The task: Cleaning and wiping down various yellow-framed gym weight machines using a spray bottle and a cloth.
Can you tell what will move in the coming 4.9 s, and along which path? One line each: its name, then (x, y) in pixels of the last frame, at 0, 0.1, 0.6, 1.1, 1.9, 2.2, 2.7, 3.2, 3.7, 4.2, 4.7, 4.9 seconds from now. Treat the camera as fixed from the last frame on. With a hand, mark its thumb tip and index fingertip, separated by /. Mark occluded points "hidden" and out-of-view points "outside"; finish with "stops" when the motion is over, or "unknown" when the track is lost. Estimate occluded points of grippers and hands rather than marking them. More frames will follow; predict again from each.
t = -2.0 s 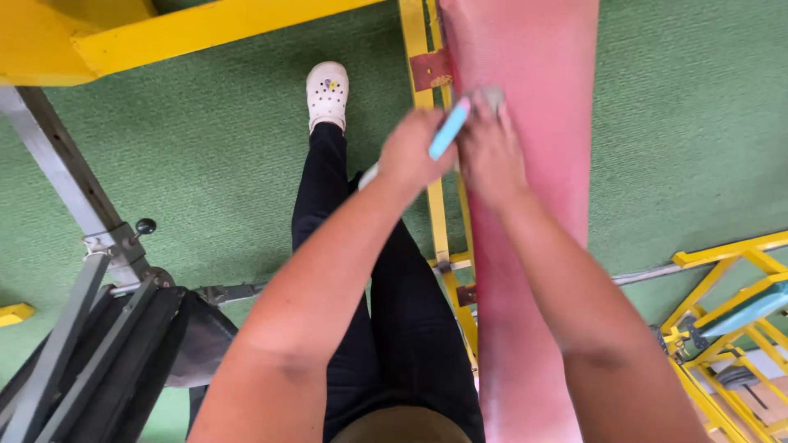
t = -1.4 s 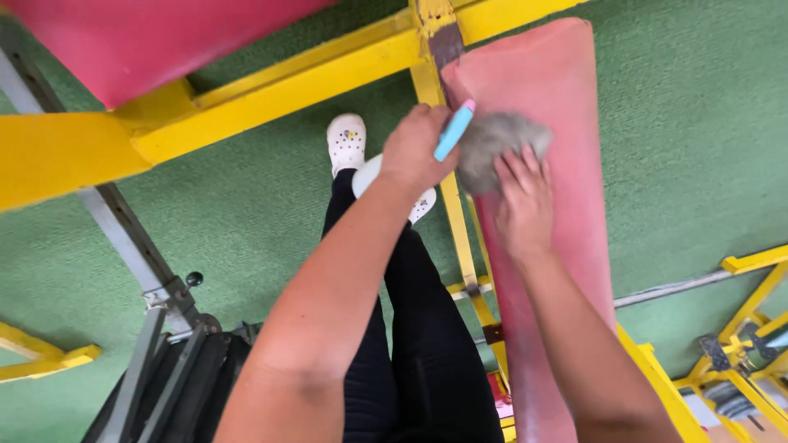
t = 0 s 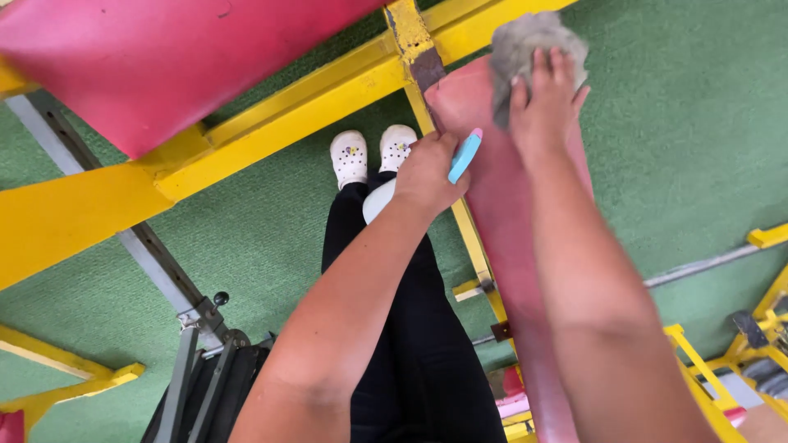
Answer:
white spray bottle with blue head: (425, 178) (422, 182) (367, 204) (293, 194) (239, 208) (178, 250) (278, 208) (165, 275) (91, 349) outside outside (37, 442)
gray cleaning cloth: (532, 59) (521, 46) (404, 109) (357, 81) (277, 116) (176, 177) (378, 75) (178, 174) (61, 210) outside (70, 289) (172, 228)
left hand: (459, 173)/(458, 143) (459, 176)/(454, 151) (389, 190)/(379, 168) (306, 182)/(294, 161) (257, 197)/(248, 179) (184, 229)/(170, 216) (292, 198)/(281, 181) (169, 256)/(154, 241) (87, 328)/(64, 316) outside outside (20, 422)/outside
right hand: (518, 83)/(540, 51) (519, 49)/(541, 22) (403, 106)/(399, 88) (352, 105)/(355, 77) (281, 155)/(274, 123) (188, 209)/(164, 188) (383, 112)/(382, 76) (185, 203)/(164, 177) (83, 238)/(72, 202) outside (71, 296)/(61, 280) (167, 235)/(163, 230)

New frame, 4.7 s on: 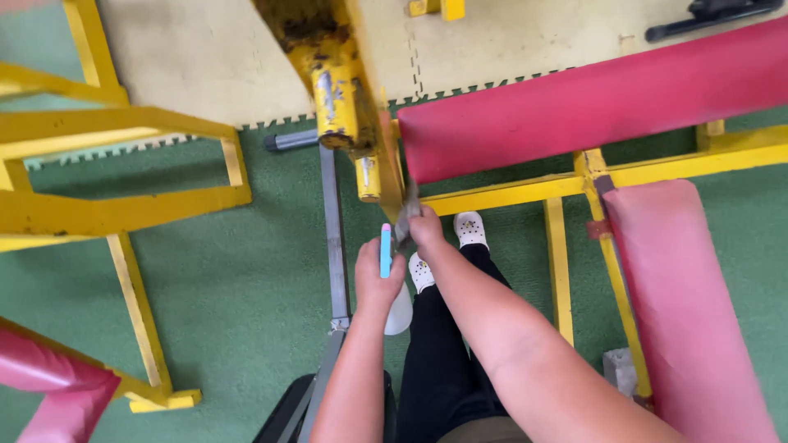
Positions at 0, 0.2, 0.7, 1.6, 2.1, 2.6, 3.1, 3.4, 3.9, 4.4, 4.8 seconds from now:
white spray bottle with blue head: (390, 277) (398, 272) (389, 279) (366, 325) (383, 332) (381, 294) (334, 261) (334, 259) (380, 260) (416, 288) (389, 270)
gray cleaning cloth: (408, 217) (414, 229) (388, 199) (348, 182) (332, 181) (453, 123) (399, 109) outside (390, 100) (397, 89) outside
left hand: (397, 257)/(388, 242) (406, 252)/(397, 239) (394, 258)/(383, 241) (371, 291)/(351, 270) (382, 292)/(364, 275) (412, 246)/(388, 227) (373, 220)/(356, 195) (380, 212)/(366, 180) (407, 200)/(389, 189) (449, 209)/(400, 193) (430, 145)/(363, 135)
right hand: (409, 219)/(403, 211) (411, 232)/(406, 230) (404, 194)/(397, 192) (389, 219)/(349, 197) (394, 195)/(338, 183) (462, 119)/(451, 109) (388, 142)/(382, 120) (393, 25)/outside (389, 117)/(374, 100) (387, 136)/(380, 106) outside

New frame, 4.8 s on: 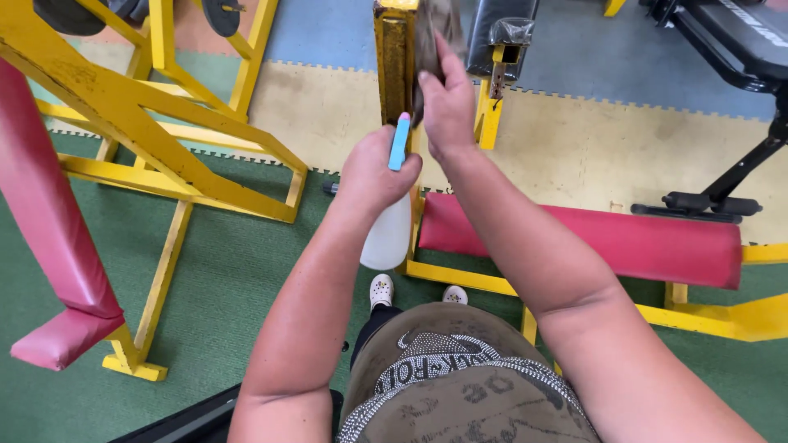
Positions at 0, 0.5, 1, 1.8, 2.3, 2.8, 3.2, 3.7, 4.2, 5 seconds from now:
white spray bottle with blue head: (392, 193) (383, 172) (367, 178) (323, 174) (316, 173) (314, 175) (324, 195) (318, 178) (303, 132) (304, 68)
gray cleaning cloth: (436, 44) (433, 87) (430, 83) (385, 44) (371, 138) (373, 133) (382, 137) (380, 103) (373, 87) outside
left hand: (415, 156)/(399, 150) (405, 133)/(389, 125) (389, 142)/(377, 135) (347, 146)/(341, 134) (343, 149)/(341, 138) (337, 152)/(333, 141) (347, 171)/(342, 160) (340, 154)/(340, 139) (327, 109)/(329, 98) (331, 43)/(337, 33)
right hand: (424, 72)/(432, 32) (424, 114)/(427, 85) (433, 84)/(422, 64) (383, 101)/(364, 66) (375, 154)/(373, 155) (358, 170)/(358, 159) (392, 151)/(391, 136) (401, 127)/(395, 103) (374, 129)/(359, 107) outside

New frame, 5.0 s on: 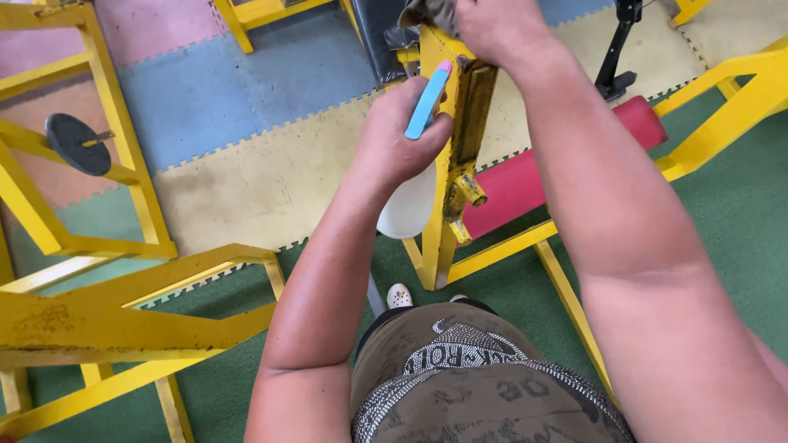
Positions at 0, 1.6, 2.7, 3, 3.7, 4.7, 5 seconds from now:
white spray bottle with blue head: (412, 154) (477, 226) (368, 176) (345, 157) (360, 168) (369, 205) (377, 221)
gray cleaning cloth: (433, 15) hidden (495, 8) (466, 37) (471, 60) (445, 177) (440, 178)
left hand: (443, 115)/(434, 103) (495, 178)/(472, 174) (395, 137)/(386, 124) (373, 122)/(368, 113) (387, 147)/(390, 135) (392, 190)/(392, 176) (401, 208)/(399, 194)

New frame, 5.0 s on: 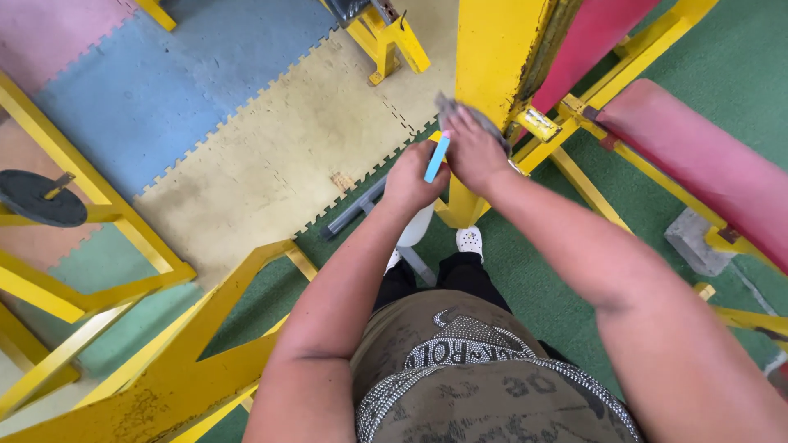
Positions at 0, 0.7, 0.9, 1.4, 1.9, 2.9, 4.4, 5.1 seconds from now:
white spray bottle with blue head: (422, 192) (424, 223) (401, 248) (347, 427) outside outside outside outside
gray cleaning cloth: (468, 121) (491, 186) (452, 160) (297, 317) (217, 350) outside outside (117, 358)
left hand: (446, 171)/(437, 155) (436, 202)/(422, 181) (405, 222)/(384, 208) (323, 407)/(294, 416) outside outside outside outside
right hand: (452, 149)/(448, 127) (472, 207)/(475, 203) (452, 197)/(451, 193) (288, 315)/(268, 320) unknown

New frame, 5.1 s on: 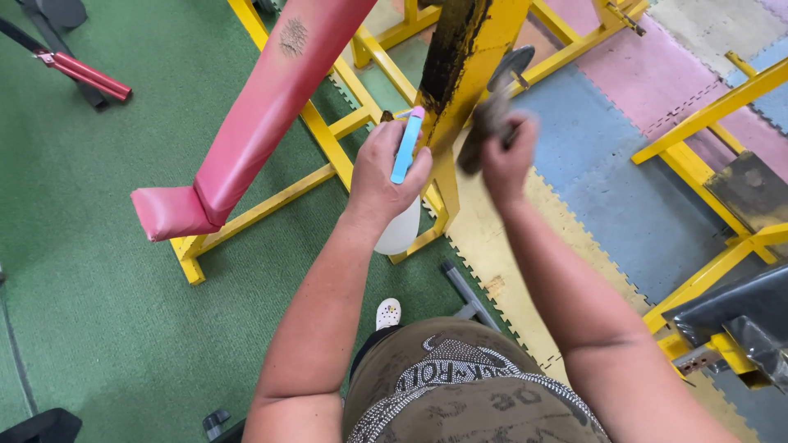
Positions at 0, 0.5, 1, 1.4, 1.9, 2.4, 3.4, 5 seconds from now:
white spray bottle with blue head: (399, 182) (400, 182) (391, 227) (385, 248) (351, 179) (328, 153) (331, 151) (334, 96)
gray cleaning cloth: (485, 129) (470, 96) (459, 112) (417, 122) (430, 97) (389, 98) (394, 95) (409, 72)
left hand: (424, 148)/(416, 134) (423, 150)/(416, 137) (406, 191)/(399, 183) (397, 210)/(391, 201) (376, 151)/(370, 141) (359, 136)/(359, 120) (363, 133)/(366, 116) (362, 91)/(372, 78)
right hand: (493, 130)/(503, 121) (458, 120)/(473, 99) (458, 138)/(465, 119) (415, 164)/(410, 127) (419, 142)/(432, 98) (380, 117)/(384, 101) (400, 124)/(388, 98) (405, 105)/(411, 62)

